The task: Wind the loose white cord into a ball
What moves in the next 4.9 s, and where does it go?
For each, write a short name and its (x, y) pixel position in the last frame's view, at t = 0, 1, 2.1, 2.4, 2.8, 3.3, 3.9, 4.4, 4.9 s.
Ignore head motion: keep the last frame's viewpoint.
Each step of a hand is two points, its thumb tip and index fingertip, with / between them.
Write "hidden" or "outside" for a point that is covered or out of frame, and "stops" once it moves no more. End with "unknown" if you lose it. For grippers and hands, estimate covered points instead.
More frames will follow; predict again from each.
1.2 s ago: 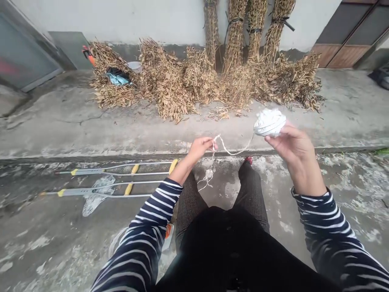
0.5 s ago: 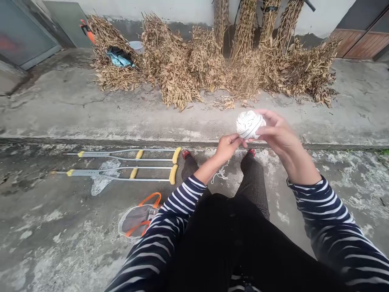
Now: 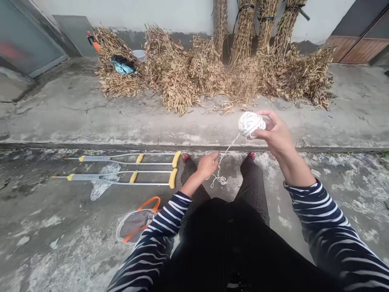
ball of white cord: (251, 125) (236, 130) (245, 130) (246, 129) (250, 130) (242, 130) (253, 126) (247, 128) (253, 126)
loose white cord: (219, 166) (222, 168) (221, 168) (222, 168) (226, 168) (223, 164) (216, 167) (221, 170) (213, 168)
left hand: (221, 160)/(224, 157) (232, 139)/(234, 141) (230, 149)/(232, 154) (229, 149)/(231, 155) (232, 150)/(233, 153) (235, 141)/(237, 145) (218, 157)/(219, 155) (232, 152)/(234, 157) (213, 171)/(215, 175)
right hand: (250, 135)/(256, 117) (237, 137)/(236, 122) (248, 136)/(244, 126) (249, 137)/(245, 123) (254, 138)/(251, 122) (243, 139)/(239, 121) (255, 136)/(253, 118) (247, 135)/(247, 121) (251, 133)/(257, 119)

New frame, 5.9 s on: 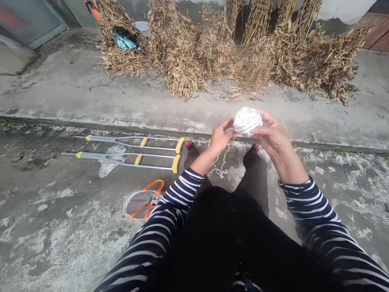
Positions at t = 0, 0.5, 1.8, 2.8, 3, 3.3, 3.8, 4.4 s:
ball of white cord: (247, 122) (271, 111) (272, 117) (256, 119) (260, 123) (247, 130) (240, 148) (240, 156)
loose white cord: (224, 158) (223, 159) (221, 157) (231, 162) (227, 166) (224, 169) (215, 155) (219, 169)
left hand: (239, 132)/(239, 126) (230, 148)/(230, 152) (230, 149)/(230, 153) (247, 138)/(245, 140) (240, 152)/(238, 155) (240, 157)/(236, 162) (229, 136)/(229, 139) (232, 157)/(228, 160)
right hand: (247, 130)/(250, 112) (271, 121)/(272, 103) (276, 127)/(271, 108) (259, 130)/(258, 111) (260, 130)/(265, 114) (246, 137)/(246, 124) (243, 155)/(237, 138) (246, 163)/(245, 145)

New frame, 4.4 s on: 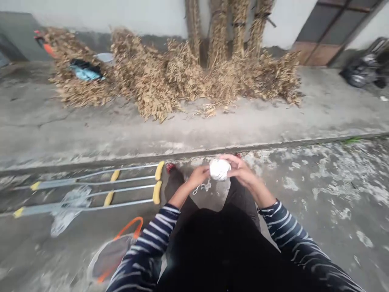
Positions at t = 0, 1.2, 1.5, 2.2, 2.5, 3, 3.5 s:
ball of white cord: (219, 170) (233, 155) (225, 158) (249, 141) (257, 135) (283, 126) (289, 116)
loose white cord: (204, 186) (206, 159) (206, 172) (199, 162) (198, 161) (190, 156) (197, 150)
left hand: (215, 170)/(212, 174) (213, 139)/(214, 145) (218, 148)/(217, 155) (199, 155)/(200, 158) (202, 152)/(205, 151) (182, 151)/(181, 156) (178, 143)/(179, 146)
right hand: (226, 175)/(222, 158) (238, 161)/(229, 130) (229, 165)/(220, 149) (252, 147)/(250, 134) (261, 142)/(259, 127) (287, 138)/(293, 125) (290, 129)/(299, 109)

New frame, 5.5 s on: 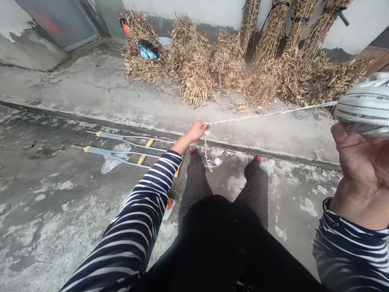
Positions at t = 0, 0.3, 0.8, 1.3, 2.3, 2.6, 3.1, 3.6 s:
ball of white cord: (365, 105) (281, 136) (249, 152) (272, 137) (270, 127) (264, 130) (265, 128) (257, 129)
loose white cord: (207, 135) (220, 157) (222, 164) (223, 164) (240, 164) (231, 172) (220, 168) (235, 168)
left hand: (206, 125)/(209, 128) (228, 146)/(229, 143) (242, 173)/(240, 178) (220, 169)/(221, 173) (253, 151)/(252, 154) (241, 164)/(237, 169) (224, 164)/(223, 164) (251, 142)/(251, 146)
right hand: (373, 122)/outside (278, 147)/(288, 120) (248, 154)/(252, 144) (270, 144)/(273, 134) (269, 132)/(275, 120) (258, 137)/(266, 125) (257, 136)/(267, 122) (255, 136)/(261, 121)

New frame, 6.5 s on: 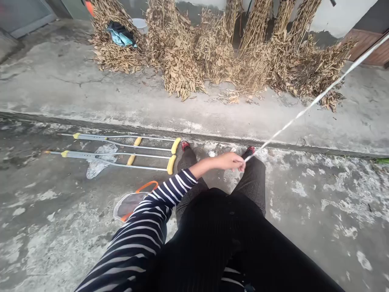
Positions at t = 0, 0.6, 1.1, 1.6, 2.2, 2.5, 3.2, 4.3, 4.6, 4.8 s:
ball of white cord: hidden hidden hidden (320, 53) (251, 109) (256, 118) (246, 117) (234, 137) (231, 148) (231, 151)
loose white cord: (246, 160) (251, 139) (247, 113) (216, 153) (219, 168) (218, 165) (228, 167) (215, 170) stops
left hand: (240, 164)/(241, 168) (247, 142)/(248, 146) (243, 119)/(246, 123) (208, 148)/(209, 149) (240, 130)/(241, 138) (220, 153)/(224, 156) (238, 138)/(238, 141) (229, 143)/(226, 150) (227, 126)/(227, 133) (230, 130)/(227, 135)

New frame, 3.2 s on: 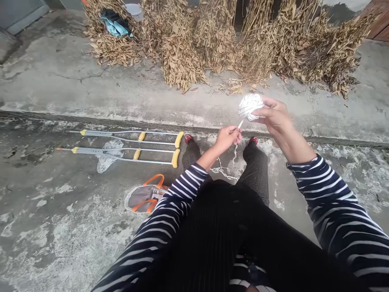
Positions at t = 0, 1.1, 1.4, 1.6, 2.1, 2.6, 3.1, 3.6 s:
ball of white cord: (251, 107) (237, 129) (235, 140) (235, 143) (233, 146) (242, 141) (248, 143) (257, 137)
loose white cord: (232, 159) (219, 162) (220, 158) (219, 159) (214, 157) stops
left hand: (242, 129)/(242, 133) (232, 135)/(230, 143) (231, 117)/(231, 124) (233, 121)/(230, 127) (231, 133)/(230, 133) (236, 138)/(239, 137) (234, 138)/(236, 140) (231, 141)/(233, 143)
right hand: (249, 114)/(251, 101) (238, 136)/(237, 123) (237, 148)/(233, 130) (239, 151)/(233, 133) (236, 152)/(235, 136) (247, 145)/(240, 131) (254, 149)/(250, 133) (262, 146)/(262, 127)

